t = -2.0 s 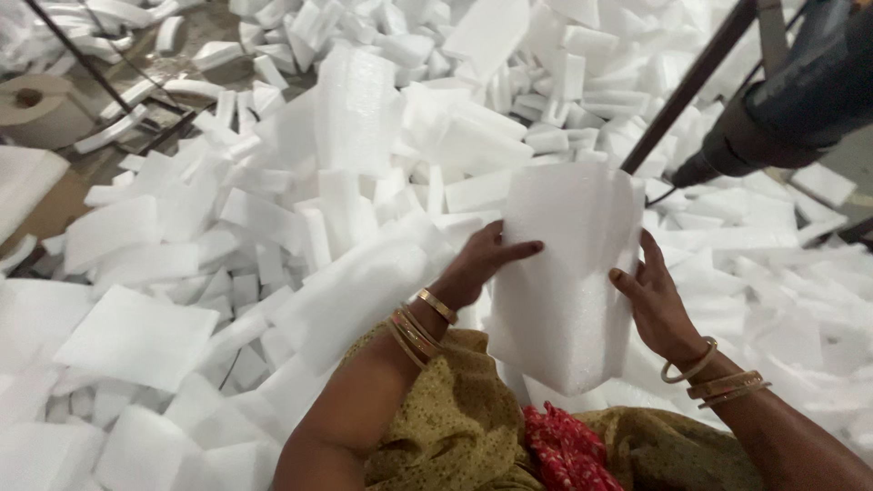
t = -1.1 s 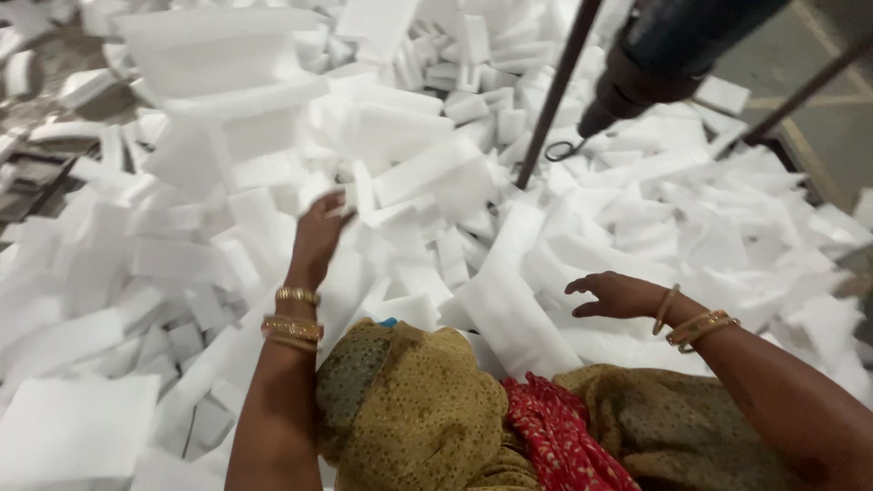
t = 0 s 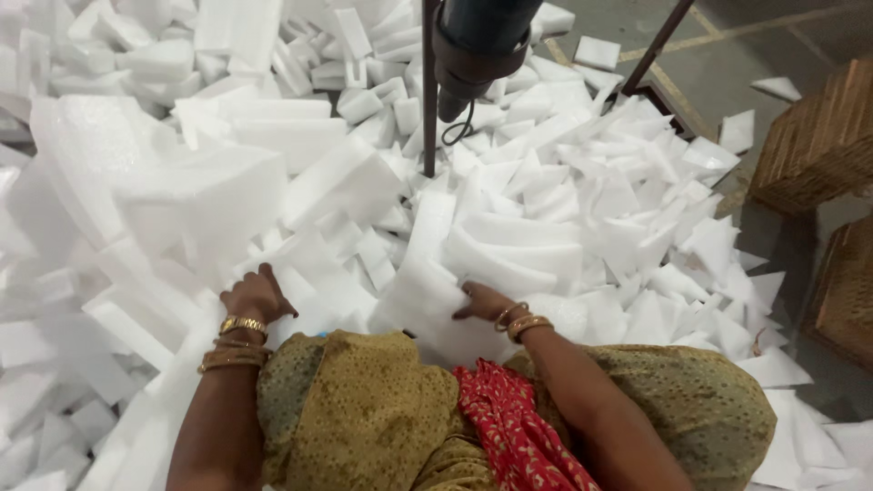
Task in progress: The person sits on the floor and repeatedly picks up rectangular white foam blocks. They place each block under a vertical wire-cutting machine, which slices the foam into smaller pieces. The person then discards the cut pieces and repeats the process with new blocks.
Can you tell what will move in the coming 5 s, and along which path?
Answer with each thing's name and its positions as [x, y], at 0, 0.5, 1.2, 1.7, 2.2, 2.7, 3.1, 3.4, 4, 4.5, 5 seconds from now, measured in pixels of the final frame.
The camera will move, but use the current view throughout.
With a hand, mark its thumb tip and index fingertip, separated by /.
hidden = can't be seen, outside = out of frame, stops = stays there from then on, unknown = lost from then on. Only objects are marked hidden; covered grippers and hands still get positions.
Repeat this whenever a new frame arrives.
rectangular white foam slab: [431, 308] [443, 290] [461, 291] [432, 278] [460, 265] [471, 269] [465, 277] [458, 289] [479, 310] [461, 316] [460, 305]
thin white foam piece: [303, 284] [301, 267] hidden hidden [418, 306] [426, 318] [415, 322] [419, 314] [432, 318] [426, 319] [434, 311]
left hand: [297, 312]/[264, 280] [299, 252]/[271, 230] [389, 263]/[381, 236] [416, 242]/[409, 223] [418, 236]/[408, 211] [415, 229]/[455, 236] [417, 226]/[458, 241] [418, 225]/[415, 197] [434, 234]/[419, 206] [425, 230]/[408, 214] [425, 219]/[418, 212]
right hand: [451, 317]/[457, 292] [456, 292]/[459, 278] [471, 292]/[482, 271] [459, 273]/[456, 266] [475, 263]/[485, 202] [480, 253]/[478, 217] [475, 265]/[472, 226] [469, 273]/[477, 220] [483, 257]/[481, 216] [464, 265]/[474, 224] [469, 264]/[501, 207]

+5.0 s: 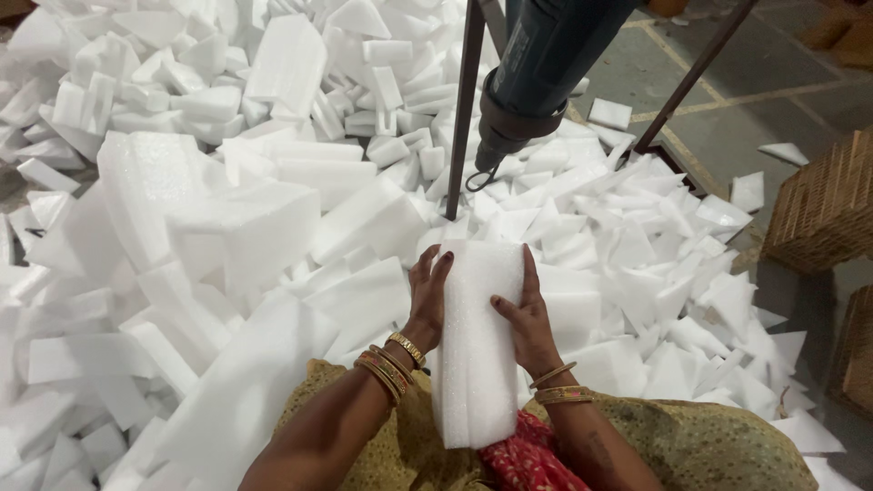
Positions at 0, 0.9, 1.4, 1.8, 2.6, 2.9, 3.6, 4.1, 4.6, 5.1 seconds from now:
rectangular white foam slab: [488, 341] [494, 274] [509, 268] [487, 329] [481, 349] [485, 301] [555, 309] [521, 340] [502, 370] [496, 362]
thin white foam piece: [453, 346] [473, 278] [485, 270] [455, 336] hidden hidden hidden hidden hidden hidden
left hand: [449, 255]/[439, 248] [445, 196]/[479, 191] [455, 176]/[495, 180] [438, 236]/[442, 230] [439, 283]/[436, 258] [422, 287]/[419, 291] [519, 394]/[517, 355] [468, 299]/[477, 298] [496, 327]/[482, 286] [489, 317]/[467, 277]
right hand: [490, 301]/[522, 246] [495, 235]/[515, 198] [509, 217]/[528, 178] [491, 281]/[515, 222] [471, 314]/[476, 239] [597, 252]/[605, 221] [649, 285]/[602, 258] [579, 284]/[553, 271] [547, 293]/[518, 267] [525, 265]/[499, 262]

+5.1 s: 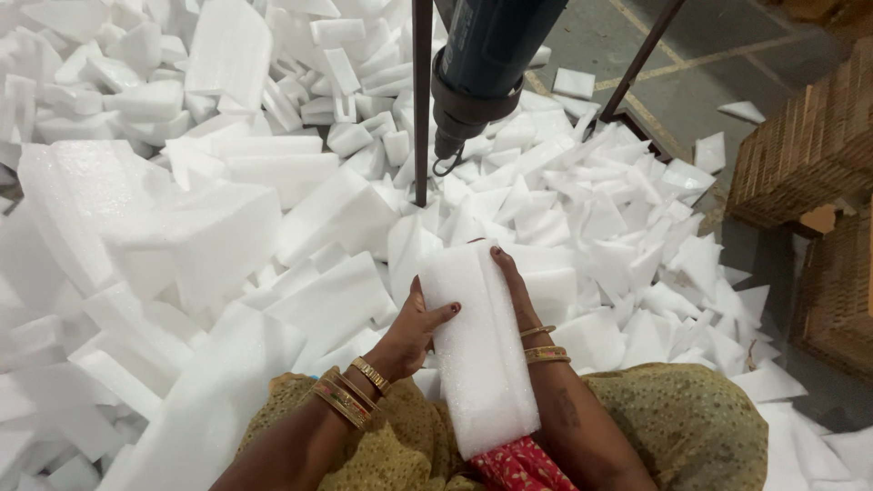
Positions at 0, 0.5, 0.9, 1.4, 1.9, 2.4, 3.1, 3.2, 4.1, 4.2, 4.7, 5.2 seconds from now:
rectangular white foam slab: [473, 349] [443, 279] [440, 241] [468, 325] [461, 344] [438, 318] [417, 255] [407, 257] [279, 218] [288, 224] [338, 251] [408, 318]
flat white foam strip: [331, 306] [331, 306] [331, 306] [331, 306] [331, 306] [331, 306] [331, 306] [331, 306] [331, 306] [331, 306] [351, 315] [556, 278]
left hand: [462, 305]/[438, 266] [421, 240]/[409, 211] [421, 193]/[406, 174] [445, 285]/[423, 246] [440, 304]/[426, 258] [436, 287]/[437, 246] [361, 258]/[337, 229] [357, 256]/[341, 237] [252, 240]/[205, 229] [264, 242]/[219, 229] [266, 257]/[250, 234] [333, 263]/[329, 248]
right hand: [496, 249]/[471, 247] [462, 183]/[438, 188] [459, 144]/[432, 150] [468, 222]/[449, 208] [479, 246]/[462, 225] [506, 245]/[484, 223] [494, 253]/[489, 245] [484, 259]/[480, 253] [390, 314]/[390, 290] [359, 306]/[354, 270] [408, 319]/[400, 286] [579, 283]/[587, 255]

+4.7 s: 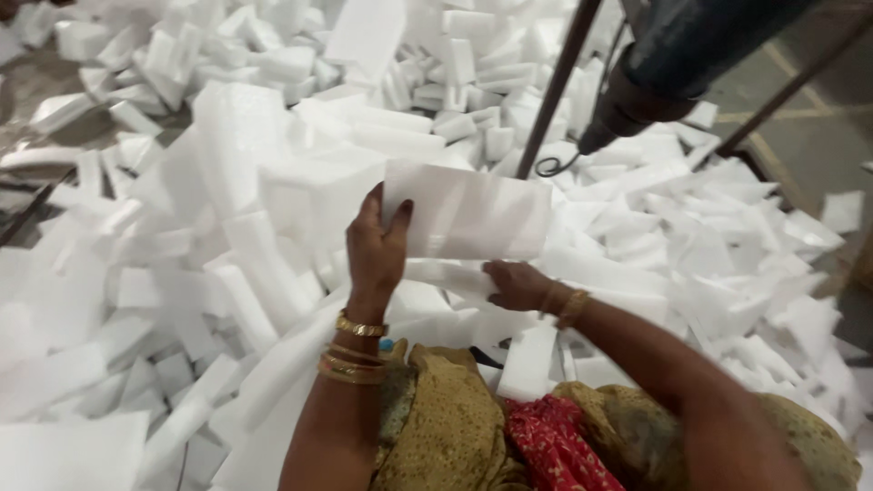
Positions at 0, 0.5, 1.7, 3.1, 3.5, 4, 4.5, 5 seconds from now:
rectangular white foam slab: [467, 213] [511, 290] [576, 362] [570, 350] [538, 260] [531, 236] [557, 319] [571, 353]
flat white foam strip: [447, 280] [667, 285] [673, 345] [654, 316] [615, 230] [605, 202] [639, 292] [662, 358]
left hand: [405, 204]/[393, 182] [457, 224]/[449, 211] [563, 265]/[570, 249] [548, 250]/[556, 242] [522, 172]/[527, 165] [515, 143]/[521, 138] [538, 230]/[541, 224] [557, 261]/[559, 251]
right hand: [489, 299]/[486, 267] [682, 299]/[693, 273] [618, 283]/[605, 251] [600, 254]/[576, 239] [574, 181]/[544, 193] [569, 163]/[542, 171] [587, 239]/[573, 210] [596, 275]/[585, 238]

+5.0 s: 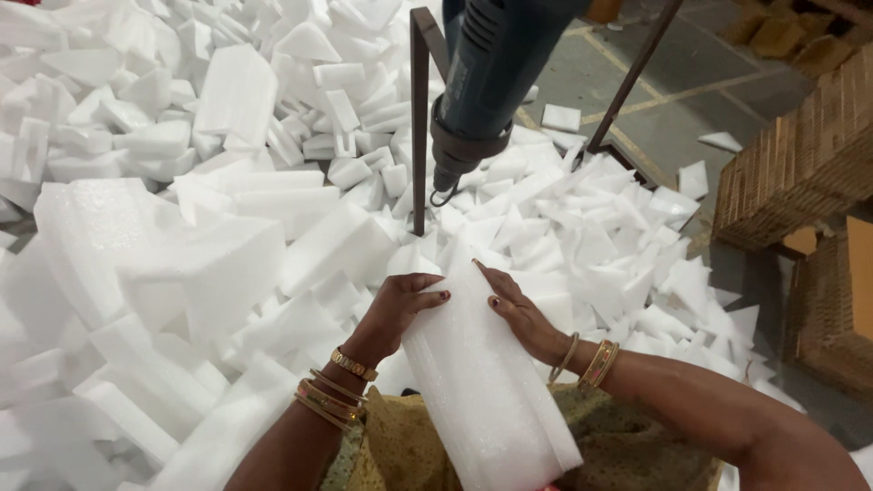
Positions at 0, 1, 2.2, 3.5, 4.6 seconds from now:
rectangular white foam slab: [482, 382] [543, 279] [502, 395] [486, 401] [465, 259]
left hand: [448, 295]/[452, 283] [472, 283]/[467, 277] [449, 277]/[460, 305] [447, 322]/[431, 289] [423, 176]/[416, 166]
right hand: [488, 300]/[474, 265] [632, 256]/[622, 253] [512, 317]/[499, 298] [490, 338]/[482, 309] [473, 189]/[463, 175]

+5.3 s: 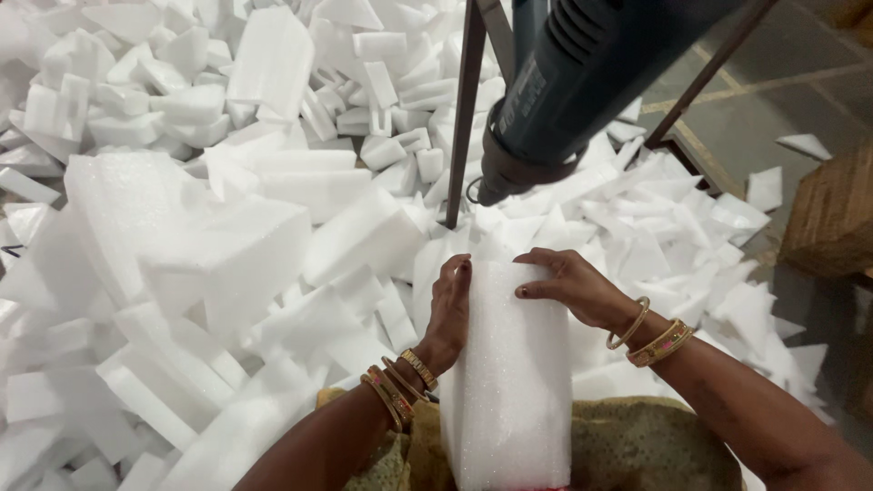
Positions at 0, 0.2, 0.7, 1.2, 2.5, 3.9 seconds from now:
rectangular white foam slab: [513, 374] [523, 389] [521, 408] [524, 378] [550, 350] [586, 341]
left hand: [466, 262]/[468, 257] [466, 272]/[475, 263] [486, 283]/[486, 269] [504, 293]/[490, 271] [514, 324]/[502, 293] [534, 318]/[525, 284]
right hand: [518, 294]/[508, 269] [526, 306]/[519, 277] [537, 332]/[530, 300] [568, 295]/[562, 277] [615, 307]/[628, 277] [640, 324]/[628, 276]

